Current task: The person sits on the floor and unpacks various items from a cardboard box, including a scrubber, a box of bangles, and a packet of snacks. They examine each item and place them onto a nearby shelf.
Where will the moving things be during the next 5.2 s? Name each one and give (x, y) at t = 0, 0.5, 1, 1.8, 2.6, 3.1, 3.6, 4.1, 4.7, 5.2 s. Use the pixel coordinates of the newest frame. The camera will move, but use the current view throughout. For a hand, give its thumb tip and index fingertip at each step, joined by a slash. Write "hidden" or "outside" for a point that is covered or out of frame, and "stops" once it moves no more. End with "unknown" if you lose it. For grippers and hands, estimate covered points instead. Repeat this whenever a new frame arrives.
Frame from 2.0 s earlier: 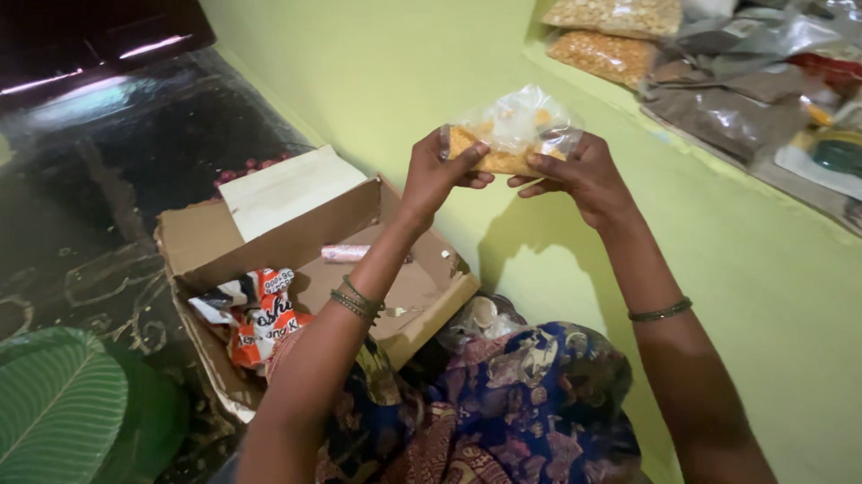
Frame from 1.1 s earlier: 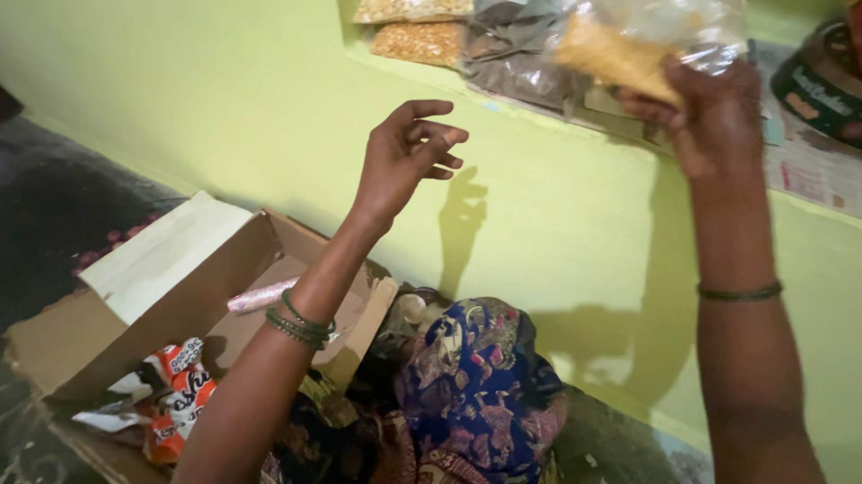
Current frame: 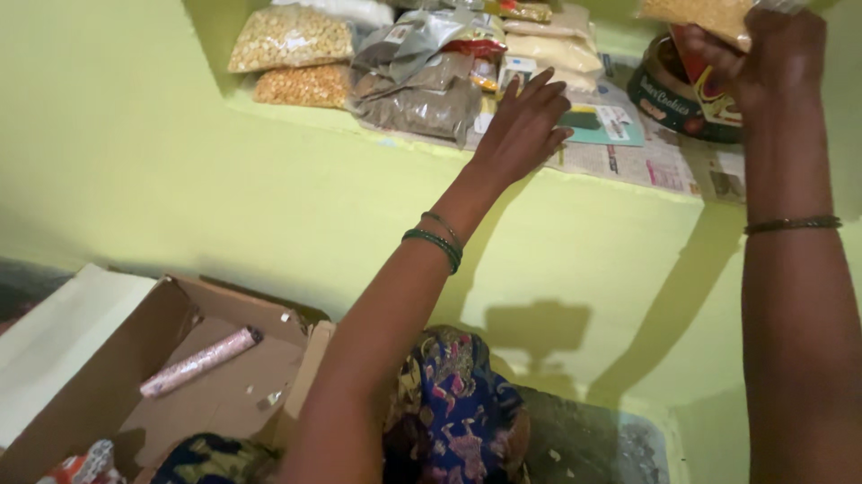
clear plastic packet of yellow grains: (707, 13) (653, 8) (646, 7) (618, 24) (616, 34) (617, 34) (617, 35) hidden hidden (620, 37)
left hand: (566, 134)/(565, 108) (569, 121)/(559, 95) (572, 120)/(559, 98) (575, 117)/(559, 98) (574, 119)/(558, 103) (573, 118)/(557, 105) (574, 117)/(559, 105) (581, 118)/(565, 104) (578, 121)/(563, 105) (571, 120)/(559, 107)
right hand: (759, 9)/(748, 6) (647, 57)/(667, 42) (661, 45)/(671, 34) (630, 49)/(641, 1) (634, 54)/(624, 29) (618, 82)/(618, 60) (627, 61)/(634, 25) (635, 67)/(638, 58) (620, 75)/(616, 36) (634, 62)/(630, 18)

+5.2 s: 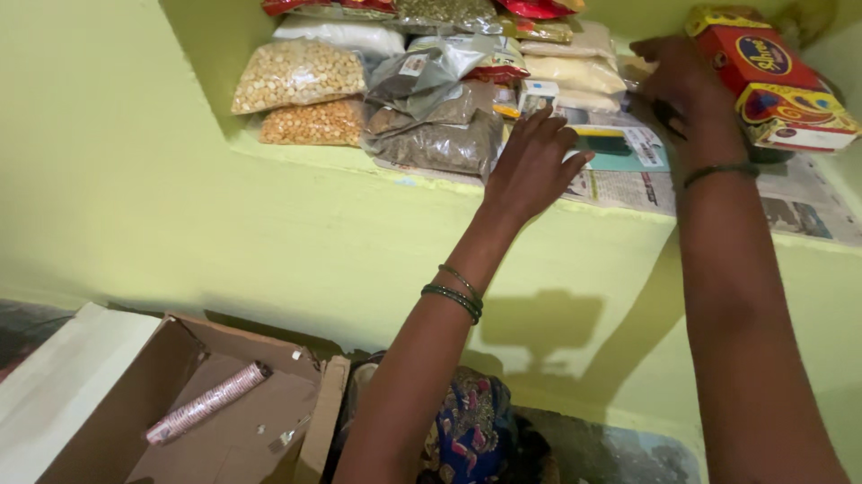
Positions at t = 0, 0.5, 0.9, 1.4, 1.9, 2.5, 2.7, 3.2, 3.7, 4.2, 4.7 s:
clear plastic packet of yellow grains: (637, 70) (638, 81) (640, 91) (640, 91) (640, 91) (640, 91) (640, 91) (640, 91) (640, 91) hidden hidden
left hand: (588, 158)/(573, 143) (587, 155)/(571, 139) (588, 154)/(572, 138) (587, 152)/(569, 143) (563, 135)/(564, 121) (543, 145)/(553, 121) (549, 152)/(551, 127) (490, 155)/(458, 100) (430, 174)/(398, 113) (357, 197)/(314, 141) (273, 262)/(217, 213)
right hand: (646, 87)/(640, 43) (628, 96)/(633, 88) (653, 53)/(641, 41) (597, 33)/(585, 12) (558, 59)/(559, 35) (570, 48)/(565, 45) (570, 53)/(563, 58) (552, 72)/(548, 76) (547, 80)/(545, 77) (491, 90)/(490, 86) (306, 182)/(302, 171)

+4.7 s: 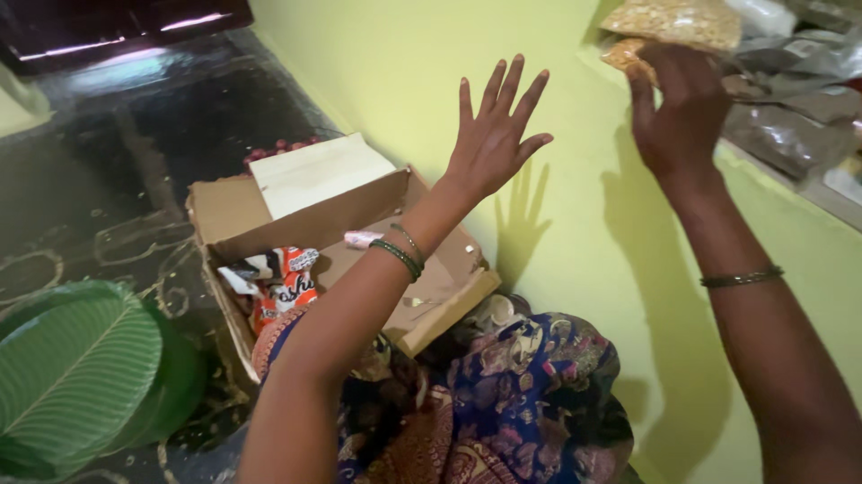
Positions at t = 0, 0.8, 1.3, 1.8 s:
left hand: (551, 136)/(543, 71) (417, 179)/(390, 133) (375, 205)/(348, 171) (358, 209)/(338, 182)
right hand: (641, 74)/(644, 62) (409, 139)/(416, 132) (390, 170)/(396, 165) (380, 182)/(385, 176)

